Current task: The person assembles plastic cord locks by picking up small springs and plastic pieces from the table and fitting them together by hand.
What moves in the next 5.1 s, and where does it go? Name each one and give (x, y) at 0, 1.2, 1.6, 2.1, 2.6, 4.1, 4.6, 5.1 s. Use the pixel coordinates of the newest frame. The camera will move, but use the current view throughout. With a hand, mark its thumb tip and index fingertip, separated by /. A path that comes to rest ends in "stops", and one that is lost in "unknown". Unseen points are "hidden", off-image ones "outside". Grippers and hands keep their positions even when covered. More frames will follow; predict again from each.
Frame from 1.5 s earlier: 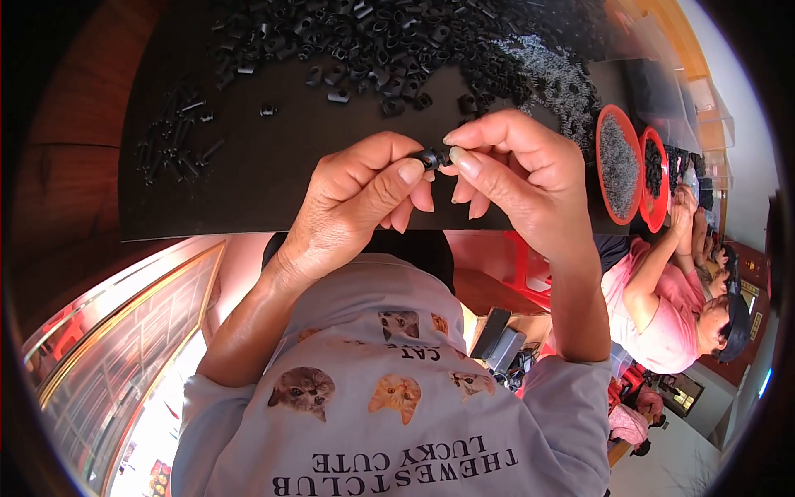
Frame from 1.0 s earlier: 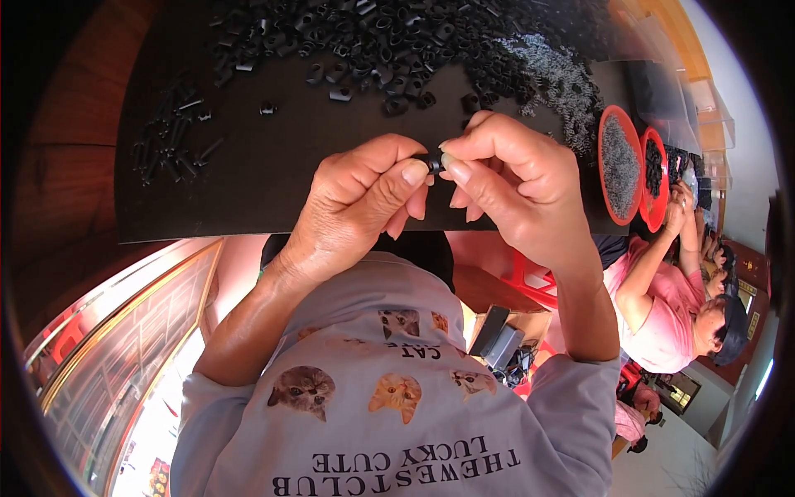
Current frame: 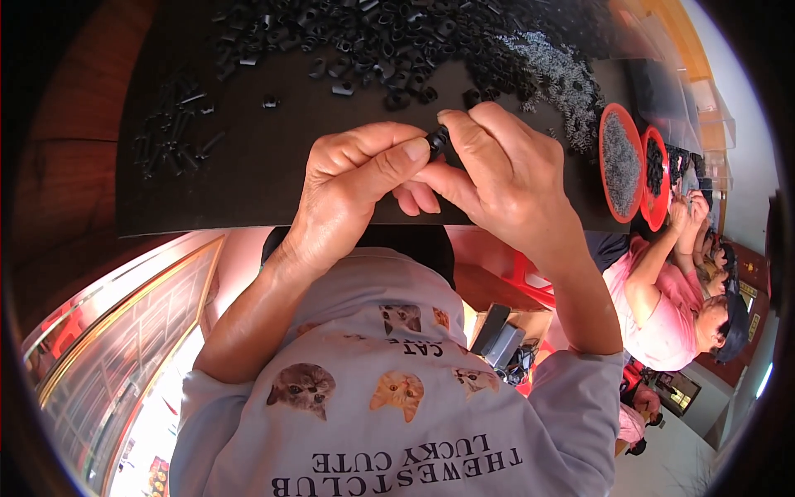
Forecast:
black plastic cord lock: (436, 142) (440, 148) (560, 84) (667, 23) hidden hidden hidden hidden
black cord lock body: hidden hidden hidden hidden hidden (449, 131) (429, 164) (422, 156)
left hand: (413, 142)/(433, 150) (399, 138)/(428, 151) (391, 149)/(418, 151) (399, 155)/(423, 159) (416, 159)/(431, 164) (421, 143)/(437, 153) (412, 142)/(424, 159) (427, 161)/(430, 148)
right hand: (425, 169)/(452, 123) (432, 158)/(464, 143) (544, 94)/(575, 84) (661, 26)/(670, 20) (536, 50)/(526, 37) (452, 135)/(459, 101) (471, 159)/(472, 136) (558, 130)/(556, 122)

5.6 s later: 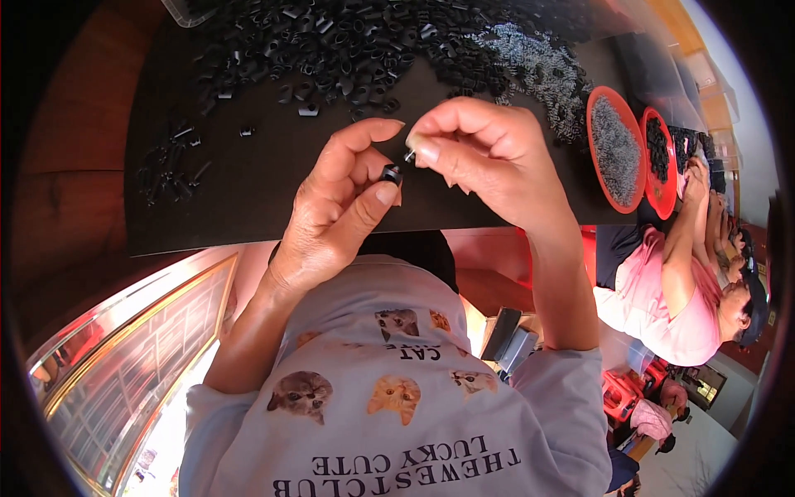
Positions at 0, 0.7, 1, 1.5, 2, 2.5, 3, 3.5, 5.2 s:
small metal spring: (409, 155) (397, 169) (408, 182) hidden hidden hidden hidden hidden hidden
left hand: (395, 185)/(391, 124) (398, 197)/(393, 124) (396, 195)/(389, 123) (396, 197)/(385, 123) (393, 193)/(383, 121) (384, 186)/(388, 121) (377, 182)/(378, 115) (392, 183)/(405, 182) (386, 180)/(397, 189)
right hand: (422, 145)/(421, 143) (412, 171)/(400, 157) (423, 191)/(406, 167) (420, 185)/(407, 169) (402, 171)/(399, 175) (401, 163)/(399, 173) (384, 191)/(386, 171) (399, 175)/(397, 161) (456, 96)/(468, 90)

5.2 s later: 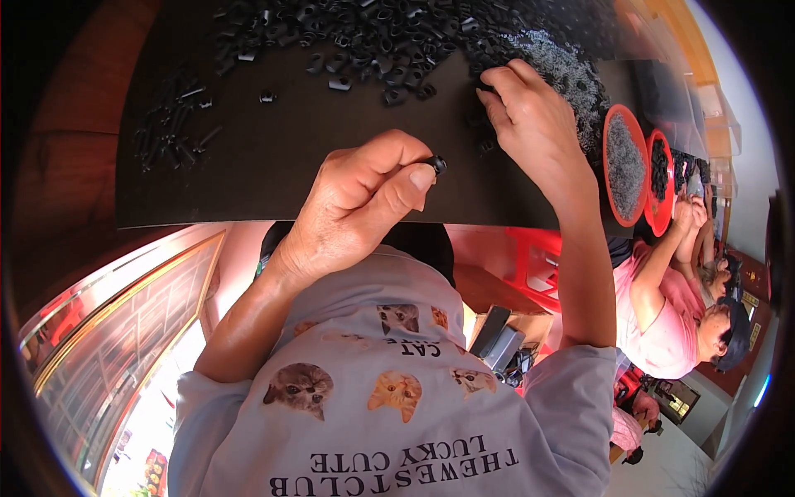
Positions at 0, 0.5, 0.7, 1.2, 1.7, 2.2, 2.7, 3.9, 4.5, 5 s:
black cord lock body: (435, 164) (435, 164) (436, 164) (437, 163) (438, 161) (438, 162) (431, 156) (431, 157) (430, 156) (423, 152)
black cord lock plunger: hidden (490, 89) (495, 85) (503, 78) (478, 107) (442, 149) (435, 148) (447, 145) (438, 150) (428, 146)
right hand: (487, 93)/(499, 89) (488, 91)/(503, 88) (490, 87)/(505, 82) (502, 85)/(508, 71) (501, 115)/(501, 99) (455, 156)/(452, 140) (450, 150)/(441, 131) (464, 142)/(455, 132) (457, 146)/(448, 144) (443, 142)/(434, 138)

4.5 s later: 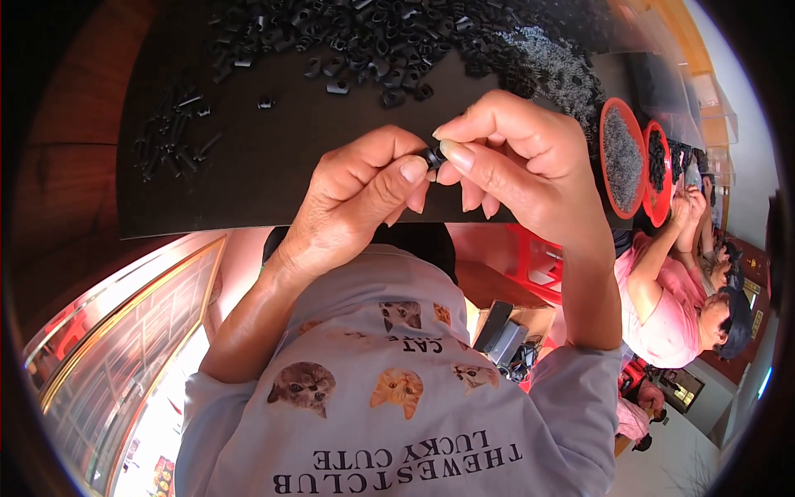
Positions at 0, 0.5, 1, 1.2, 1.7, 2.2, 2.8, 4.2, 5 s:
left hand: (416, 159)/(434, 170) (412, 156)/(429, 168) (413, 154)/(430, 163) (414, 154)/(430, 164) (426, 156)/(437, 170) (432, 164)/(435, 180) (422, 160)/(432, 169) stops
right hand: (459, 148)/(450, 146) (444, 144)/(436, 141) (446, 152)/(437, 145) (447, 156)/(452, 159) (456, 154)/(455, 154) (456, 157)/(453, 151) (449, 161)/(450, 154) (455, 149)/(450, 143) (467, 150)/(457, 144)

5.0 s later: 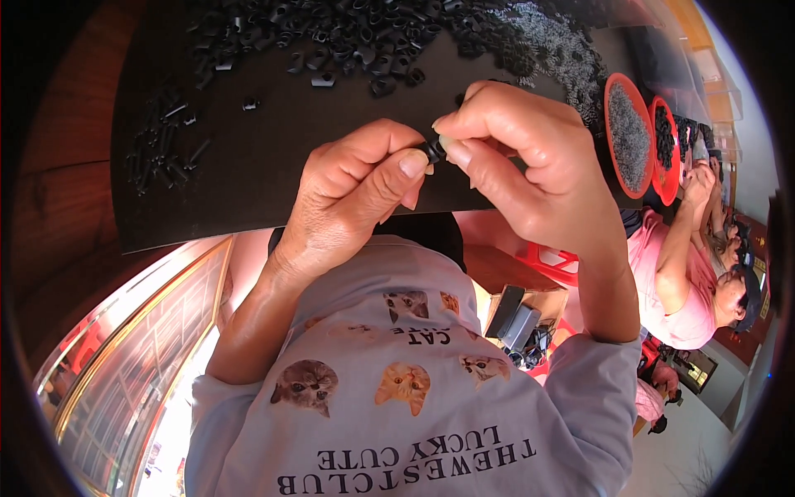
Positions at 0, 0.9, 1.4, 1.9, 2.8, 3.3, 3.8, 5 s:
black cord lock body: (431, 152) (422, 150) (420, 149) (420, 145) (434, 153) (426, 138) (417, 142) (431, 161)
black cord lock plunger: (439, 145) (427, 145) hidden hidden hidden (431, 126) hidden (429, 145)
left hand: (417, 153)/(430, 162) (412, 150)/(425, 153) (417, 152)/(424, 169) (414, 148)/(422, 163) (420, 146)/(433, 169) (413, 143)/(428, 161) (404, 136)/(421, 155) (410, 142)/(421, 170)
right hand: (461, 136)/(449, 129) (450, 144)/(451, 144) (450, 141)/(439, 140) (452, 147)/(447, 142) (423, 159)/(429, 121) (424, 167)/(440, 114) (417, 164)/(428, 126) (423, 192)/(435, 135)

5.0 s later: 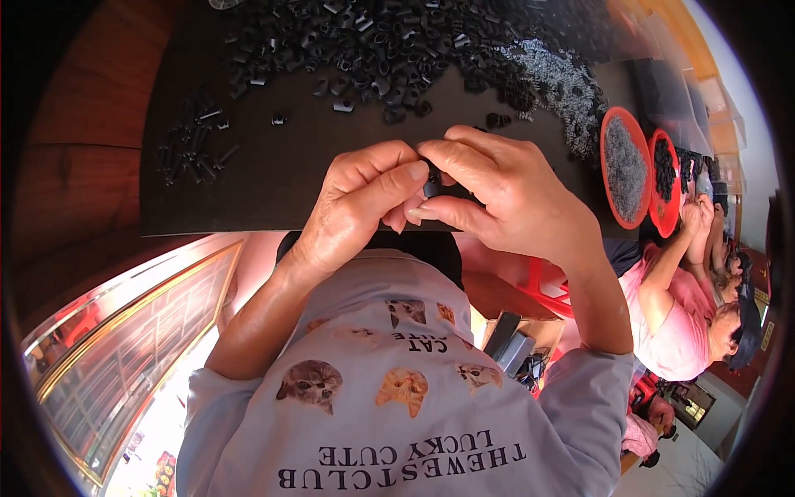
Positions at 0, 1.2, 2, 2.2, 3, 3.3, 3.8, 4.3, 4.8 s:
black cord lock body: (431, 181) (444, 132) (449, 126) (432, 134) (437, 189) (423, 168) (447, 197) (470, 148) hidden
black cord lock plunger: (430, 168) hidden (451, 113) (433, 119) (430, 148) (428, 160) (453, 148) (476, 137) hidden
left hand: (414, 165)/(422, 189) (385, 138)/(401, 154) (386, 134)/(401, 140) (416, 132)/(428, 143) (441, 202)/(416, 217) (425, 174)/(426, 202) (432, 199)/(427, 222) (397, 181)/(402, 200) (394, 175)/(393, 187)
right hand: (422, 209)/(435, 160) (438, 142)/(464, 116) (437, 145)/(462, 109) (431, 153)/(448, 115) (444, 169)/(478, 191) (449, 205)/(480, 139) (439, 211)/(455, 166) (464, 155)/(491, 118) outside

